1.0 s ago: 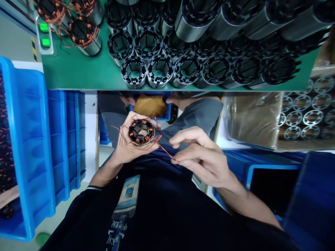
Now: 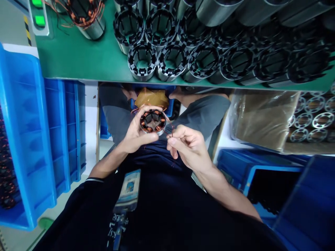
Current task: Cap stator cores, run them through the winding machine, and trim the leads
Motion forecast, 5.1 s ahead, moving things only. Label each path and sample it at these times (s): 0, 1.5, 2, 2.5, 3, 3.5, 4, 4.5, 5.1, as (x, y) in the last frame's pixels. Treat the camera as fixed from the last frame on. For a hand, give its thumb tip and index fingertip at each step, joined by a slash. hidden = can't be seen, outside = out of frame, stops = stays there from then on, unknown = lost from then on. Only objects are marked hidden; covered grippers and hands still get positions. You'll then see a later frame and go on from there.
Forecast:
copper-wound stator: (153, 122) (157, 149) (159, 139) (157, 141) (163, 142) (170, 155) (166, 156) (182, 156) (162, 151)
left hand: (161, 141)/(162, 115) (168, 158)/(169, 141) (184, 157)/(166, 126) (168, 144)/(166, 130) (163, 141)/(168, 132) (185, 173)/(184, 142) (167, 173)/(170, 149) (174, 157)/(184, 163) (162, 155)/(170, 156)
right hand: (166, 139)/(168, 141) (188, 134)/(195, 130) (181, 147)/(170, 145) (188, 154)/(183, 145) (188, 133)/(182, 105) (189, 154)/(196, 163) (175, 154)/(180, 164) (198, 175)/(189, 170) (177, 169)/(175, 170)

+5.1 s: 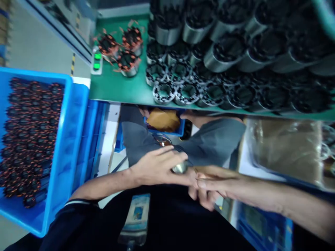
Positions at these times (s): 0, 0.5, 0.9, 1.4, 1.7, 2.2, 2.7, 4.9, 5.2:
copper-wound stator: (179, 165) (144, 164) (109, 149) (116, 106) (128, 79) (130, 74) stops
copper-wound stator: (128, 62) (128, 62) (126, 65) (152, 131) (171, 153) (169, 155) (167, 149) (165, 154) (168, 152)
left hand: (178, 170)/(186, 172) (152, 176)/(150, 157) (103, 148)/(119, 145) (125, 112)/(112, 96) (139, 90)/(119, 67) (195, 194)/(183, 121) (189, 178)/(180, 143) (188, 180)/(167, 138) unknown

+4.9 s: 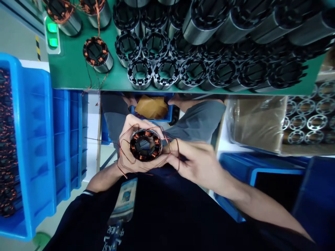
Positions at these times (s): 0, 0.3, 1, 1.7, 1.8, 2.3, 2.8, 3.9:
copper-wound stator: (146, 145) (148, 142) (154, 135) (153, 144) (158, 149) (148, 149) (151, 148) (153, 146)
right hand: (161, 153)/(165, 159) (171, 145)/(173, 144) (162, 155)/(170, 157) (169, 139)/(169, 140) (177, 135)/(175, 139) (189, 129)/(195, 128) (175, 143)/(176, 149) (168, 141)/(155, 121)

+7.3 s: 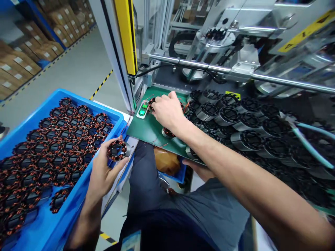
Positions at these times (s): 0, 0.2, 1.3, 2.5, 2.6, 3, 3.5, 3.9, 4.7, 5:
copper-wound stator: (118, 150) (128, 139) (152, 114) stops
copper-wound stator: (153, 106) (159, 104) (214, 221) (218, 211) (218, 211) (208, 197) (215, 203) (212, 197) outside (235, 239)
left hand: (128, 155)/(120, 139) (135, 144)/(127, 129) (232, 246)/(222, 208) unknown

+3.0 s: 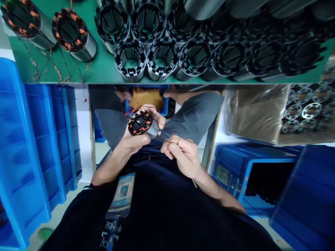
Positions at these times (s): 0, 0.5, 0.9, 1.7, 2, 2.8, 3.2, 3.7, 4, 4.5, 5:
copper-wound stator: (143, 124) (159, 126) (143, 123) (175, 165) (166, 154) (158, 146) (163, 142) (168, 162) (174, 153) (181, 156) (192, 163)
left hand: (144, 139)/(151, 113) (159, 127)/(166, 121) (170, 141)/(158, 114) (179, 183)/(184, 151) (175, 172)/(174, 136) (181, 170)/(162, 131) (168, 143)/(170, 130) (184, 177)/(183, 152) (168, 141)/(181, 160) (190, 168)/(186, 154) (180, 158)/(197, 171)
right hand: (166, 145)/(163, 156) (214, 172)/(184, 174) (213, 177)/(211, 186) (187, 152)/(199, 153) (231, 145)/(240, 143) (189, 140)/(182, 142) (198, 146)/(186, 126) (184, 160)/(195, 164) (193, 153)/(200, 165) (195, 166)/(210, 174) (206, 180)/(198, 176)

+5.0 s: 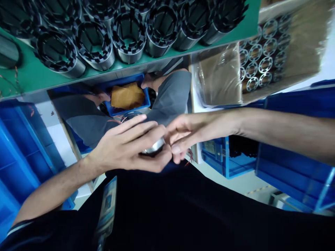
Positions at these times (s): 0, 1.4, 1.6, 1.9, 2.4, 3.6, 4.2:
copper-wound stator: (154, 145) outside outside outside outside outside outside
copper-wound stator: outside outside outside outside hidden (111, 138) (118, 129)
left hand: (153, 144)/(168, 152) (33, 129)/outside outside (22, 86)/outside (1, 81)/outside (140, 160)/(121, 114) (122, 150)/(128, 120)

